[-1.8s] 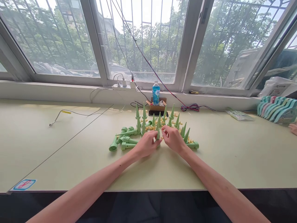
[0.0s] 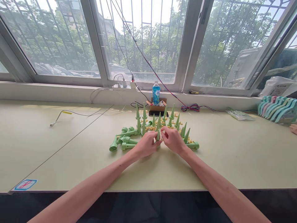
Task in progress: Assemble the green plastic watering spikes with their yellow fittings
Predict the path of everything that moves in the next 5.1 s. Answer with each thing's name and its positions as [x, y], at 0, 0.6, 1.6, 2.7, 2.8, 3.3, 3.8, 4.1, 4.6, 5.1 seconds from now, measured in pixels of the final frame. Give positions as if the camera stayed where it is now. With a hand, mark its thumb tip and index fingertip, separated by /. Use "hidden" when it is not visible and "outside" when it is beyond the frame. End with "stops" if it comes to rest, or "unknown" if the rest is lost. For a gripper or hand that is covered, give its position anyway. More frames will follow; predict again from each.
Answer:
left hand: [161, 140]/[156, 143] [162, 140]/[157, 144] [161, 141]/[158, 144] [162, 142]/[159, 145] [162, 142]/[159, 145] [162, 142]/[160, 144] [162, 142]/[160, 145] [161, 139]/[159, 142] [159, 131]/[157, 136] [158, 129]/[157, 133]

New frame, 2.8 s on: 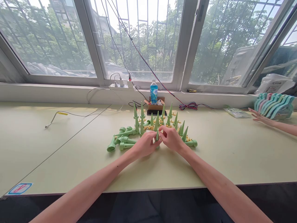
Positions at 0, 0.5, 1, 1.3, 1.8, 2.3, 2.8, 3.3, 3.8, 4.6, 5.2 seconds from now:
green plastic watering spike: [157, 135] [157, 135] [157, 135] [156, 134] [154, 133] [152, 131] [153, 132] [153, 131] [156, 127] stops
left hand: [161, 141]/[157, 144] [160, 141]/[159, 144] [160, 141]/[158, 144] [159, 139]/[158, 142] [157, 130]/[155, 135] [156, 128]/[155, 132] [157, 130]/[157, 132] [157, 131]/[158, 133] [155, 130]/[152, 135] [152, 130]/[149, 133] [152, 130]/[149, 132]
right hand: [161, 133]/[159, 134] [161, 133]/[159, 134] [161, 133]/[159, 134] [160, 132]/[159, 134] [159, 131]/[159, 136] [157, 134]/[159, 137] [156, 138]/[161, 141] [157, 139]/[160, 143] [156, 136]/[158, 139] [159, 134]/[163, 140] [158, 135]/[157, 133]

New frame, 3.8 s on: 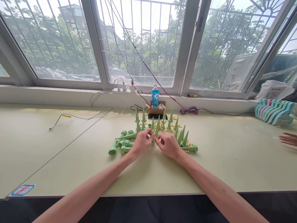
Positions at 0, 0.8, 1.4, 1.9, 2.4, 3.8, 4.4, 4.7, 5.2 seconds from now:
green plastic watering spike: [157, 131] [157, 131] [157, 131] [153, 130] [152, 129] [153, 126] stops
left hand: [156, 134]/[153, 139] [153, 133]/[150, 136] [153, 133]/[150, 136] [151, 135]/[151, 134] [151, 135]/[149, 136] [153, 136]/[151, 139] [154, 139]/[153, 142] stops
right hand: [156, 140]/[159, 143] [160, 138]/[163, 144] [159, 138]/[158, 137] [156, 144]/[153, 138] [159, 141]/[155, 136] [155, 140]/[152, 134] [156, 140]/[152, 135] [157, 141]/[152, 136] [157, 142]/[153, 138]

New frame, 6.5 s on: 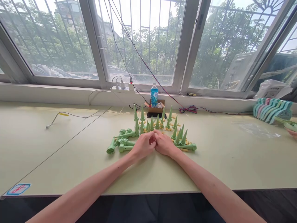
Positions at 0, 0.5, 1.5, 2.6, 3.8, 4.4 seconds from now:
right hand: [156, 142]/[152, 140] [157, 140]/[154, 141] [157, 140]/[154, 142] [158, 143]/[152, 142] [167, 130]/[162, 128] [186, 119]/[184, 117]

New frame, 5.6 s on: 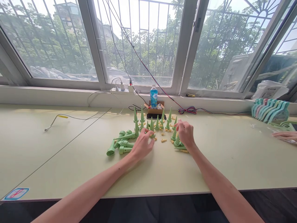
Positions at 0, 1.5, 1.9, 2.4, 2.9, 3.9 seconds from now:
green plastic watering spike: [174, 135] [157, 136] [154, 135] [152, 135] [155, 138] [154, 139]
left hand: [154, 139]/[155, 136] [158, 140]/[156, 140] [155, 138]/[152, 139] [155, 137]/[152, 138] [158, 142]/[152, 143] [157, 142]/[153, 145]
right hand: [179, 120]/[177, 132] [167, 131]/[164, 135] [160, 139]/[164, 144] [159, 134]/[161, 139] [161, 141]/[160, 142] [162, 141]/[159, 140]

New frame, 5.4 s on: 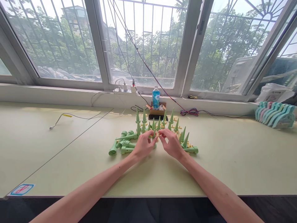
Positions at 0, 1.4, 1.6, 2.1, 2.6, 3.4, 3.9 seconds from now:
right hand: [161, 136]/[157, 135] [160, 135]/[160, 139] [160, 135]/[161, 138] [160, 136]/[161, 140] [160, 136]/[161, 141] [159, 138]/[160, 142] [158, 140]/[160, 144]

